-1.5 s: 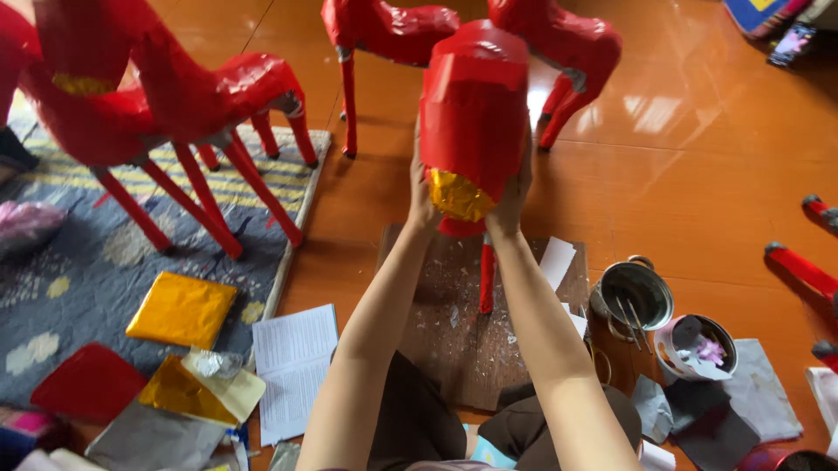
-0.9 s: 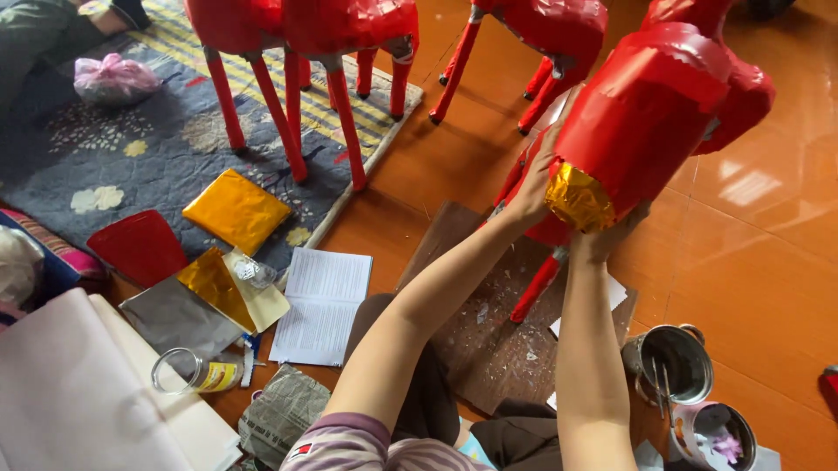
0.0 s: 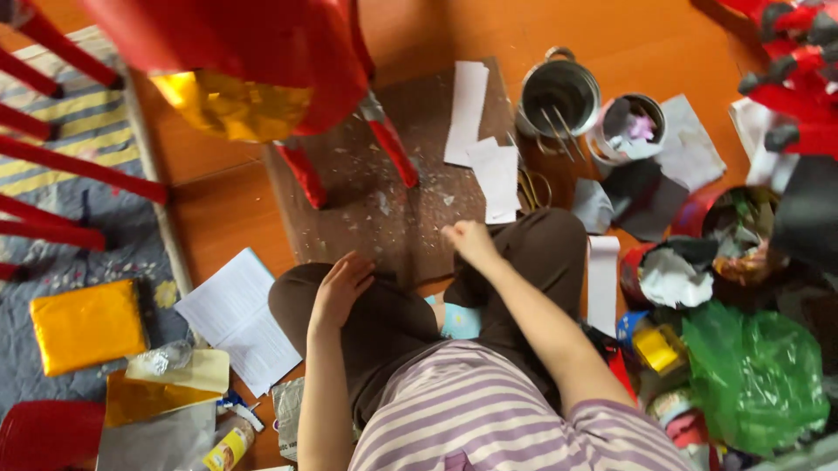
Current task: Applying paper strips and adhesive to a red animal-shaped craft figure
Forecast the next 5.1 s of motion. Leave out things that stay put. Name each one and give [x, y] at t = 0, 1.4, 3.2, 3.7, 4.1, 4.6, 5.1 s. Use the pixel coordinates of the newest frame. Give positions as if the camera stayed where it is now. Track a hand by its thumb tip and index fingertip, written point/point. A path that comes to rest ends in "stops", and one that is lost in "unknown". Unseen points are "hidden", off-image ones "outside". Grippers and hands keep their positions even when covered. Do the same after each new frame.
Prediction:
red paper strip with white back: [466, 114] [439, 186] [397, 250] [399, 243] [385, 229] [389, 233] [381, 221]
thin glue brush stick: [568, 133] [568, 133] [568, 133] [564, 134] [561, 134] [556, 135] [438, 225]
left hand: [343, 262]/[352, 249] [366, 261]/[378, 256] [401, 256]/[393, 272] [394, 254]/[401, 254] [379, 214]/[378, 211] [390, 241]/[389, 239] [396, 249]/[391, 236]
right hand: [443, 231]/[450, 237] [427, 229]/[428, 235] unknown

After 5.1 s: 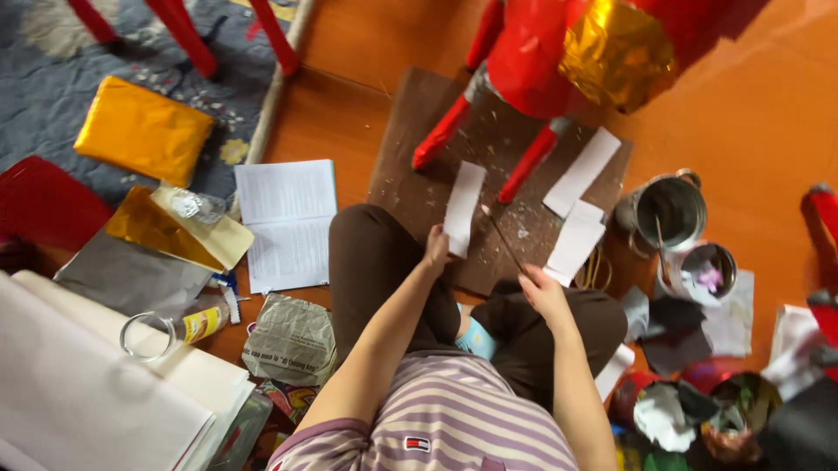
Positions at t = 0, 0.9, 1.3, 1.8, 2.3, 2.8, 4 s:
red paper strip with white back: [462, 207] [459, 210] [461, 207] [460, 207] [458, 211] [458, 213] [469, 223]
thin glue brush stick: [505, 242] [468, 242] [475, 279] [470, 282] [480, 214] [486, 205] [644, 233]
left hand: [450, 238]/[450, 224] [453, 241]/[448, 240] [450, 238]/[446, 239] [450, 236]/[445, 238] [450, 238]/[447, 238] [451, 240]/[447, 241] [471, 240]/[477, 238]
right hand: [521, 278]/[521, 266] [483, 276]/[479, 255] [494, 306]/[490, 295] [487, 320]/[482, 304] [492, 247]/[487, 230] [496, 231]/[487, 213] [617, 264]/[635, 251]

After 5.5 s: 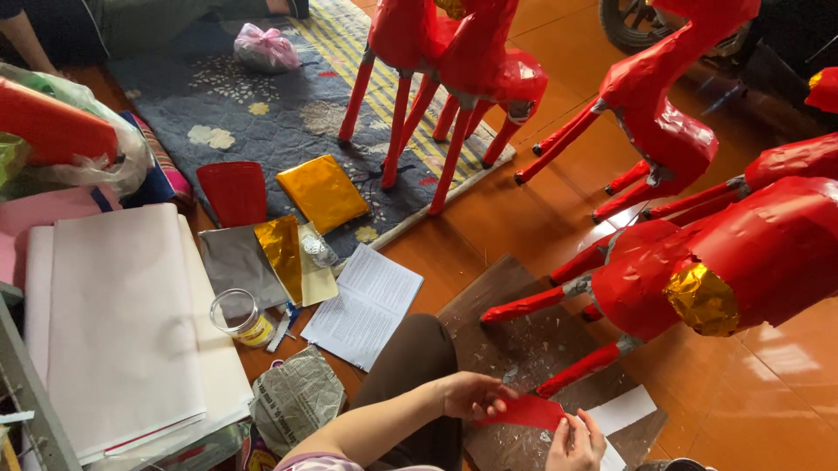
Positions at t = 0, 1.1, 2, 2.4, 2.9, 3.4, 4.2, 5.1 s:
red paper horse figure with gold muzzle: [694, 268] [694, 268] [694, 268] [694, 268] [701, 265] [698, 261] [717, 272] [698, 263]
red paper strip with white back: [524, 412] [564, 409] [779, 306] [747, 289] [749, 290] [744, 283] [758, 298] [758, 298]
left hand: [502, 382]/[516, 398] [513, 404]/[515, 394] [657, 221]/[657, 222] [655, 218]/[654, 216] [682, 221]/[686, 214] [696, 235]/[698, 223] [655, 228]/[668, 216] [669, 221]/[686, 235]
right hand: [566, 420]/[567, 416] [613, 429]/[607, 415] [826, 360]/[818, 350] [770, 320]/[760, 311] [764, 314]/[752, 305] [744, 299]/[734, 294] [751, 334]/[765, 313] [779, 337]/[795, 312]

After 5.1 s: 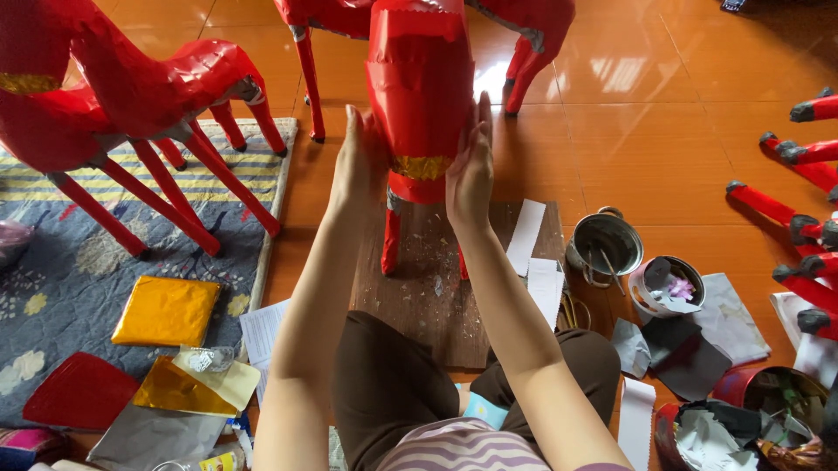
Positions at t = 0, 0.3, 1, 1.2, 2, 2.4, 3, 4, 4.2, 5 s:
red paper horse figure with gold muzzle: [419, 111] [420, 111] [422, 145] [422, 145] [369, 109] [452, 195] [476, 222] [454, 167] [436, 179] [408, 267]
red paper strip with white back: [420, 120] [420, 120] [420, 120] [420, 120] [281, 49] [293, 112] [303, 158] hidden hidden hidden
left hand: [353, 108]/[389, 101] [362, 103]/[402, 98] [347, 146]/[391, 147] [421, 236]/[422, 236] [386, 165]/[382, 164] [408, 249]/[408, 227] [422, 294]/[409, 263] [458, 236]/[452, 230] [457, 238]/[449, 240] [439, 213]/[441, 215]
right hand: [484, 123]/[487, 92] [476, 119]/[479, 84] [540, 164]/[532, 140] [548, 299]/[539, 299] [588, 309]/[569, 298] [546, 319]/[562, 296] [504, 294]/[524, 277] [519, 279]/[515, 276] [512, 288]/[508, 281] [585, 263]/[561, 243]

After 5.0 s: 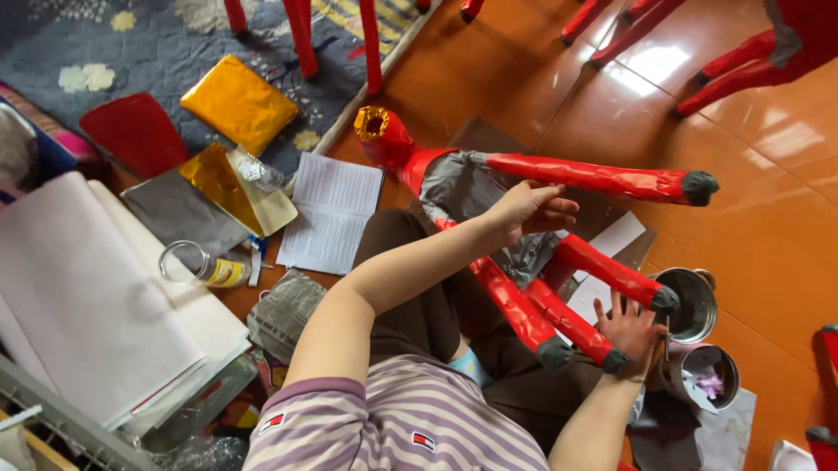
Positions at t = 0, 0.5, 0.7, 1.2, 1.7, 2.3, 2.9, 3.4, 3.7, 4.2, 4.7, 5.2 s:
red paper horse figure with gold muzzle: [491, 216] [479, 205] [478, 205] [470, 205] [472, 203] [475, 204] stops
left hand: [566, 185]/[560, 187] [418, 149]/[423, 139] [366, 146]/[368, 137] [357, 147]/[360, 128] [363, 113]/[357, 95] [359, 106]/[360, 98] [379, 105]/[385, 96] [376, 107]/[376, 109] [362, 108]/[374, 81] [373, 122]/[374, 116] [373, 121]/[374, 118] [380, 113]/[377, 123]
right hand: [668, 325]/[654, 290] [653, 285]/[656, 267] [649, 287]/[649, 271] [637, 289]/[640, 269] [637, 292]/[644, 271] [638, 295]/[644, 271] [641, 297]/[646, 273] stops

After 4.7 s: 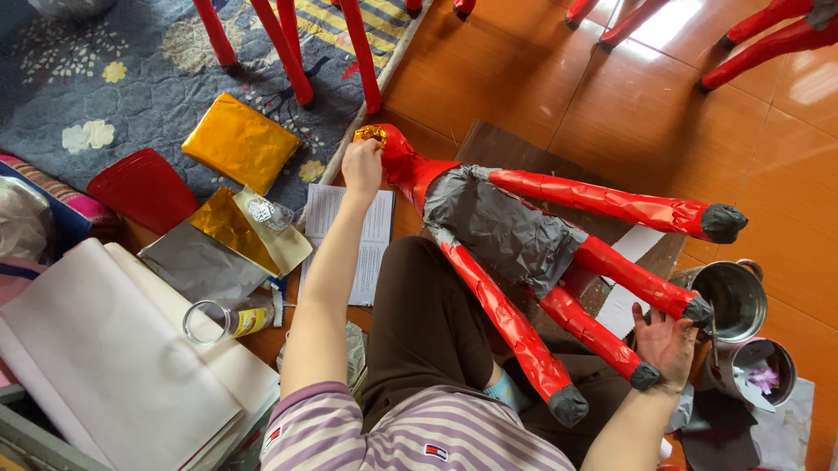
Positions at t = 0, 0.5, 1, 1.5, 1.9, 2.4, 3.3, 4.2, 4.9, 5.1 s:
red paper horse figure with gold muzzle: [500, 229] [500, 228] [501, 232] [501, 234] [502, 234] [501, 233] [498, 224] [535, 137] [522, 126] [522, 126]
left hand: [377, 150]/[378, 146] [384, 141]/[381, 150] [370, 140]/[354, 121] [352, 153]/[360, 115] [346, 150]/[334, 132] [365, 139]/[361, 115] [466, 316]/[477, 263] [425, 238]/[421, 218] [473, 331]/[481, 325] [503, 362]/[507, 350]
right hand: [689, 323]/[697, 292] [687, 324]/[693, 293] [687, 323]/[696, 292] [687, 322]/[687, 296] [685, 325]/[693, 293] [684, 325]/[690, 296] [675, 323]/[696, 286] [539, 267]/[565, 247] [573, 328]/[574, 329] [601, 325]/[601, 327]

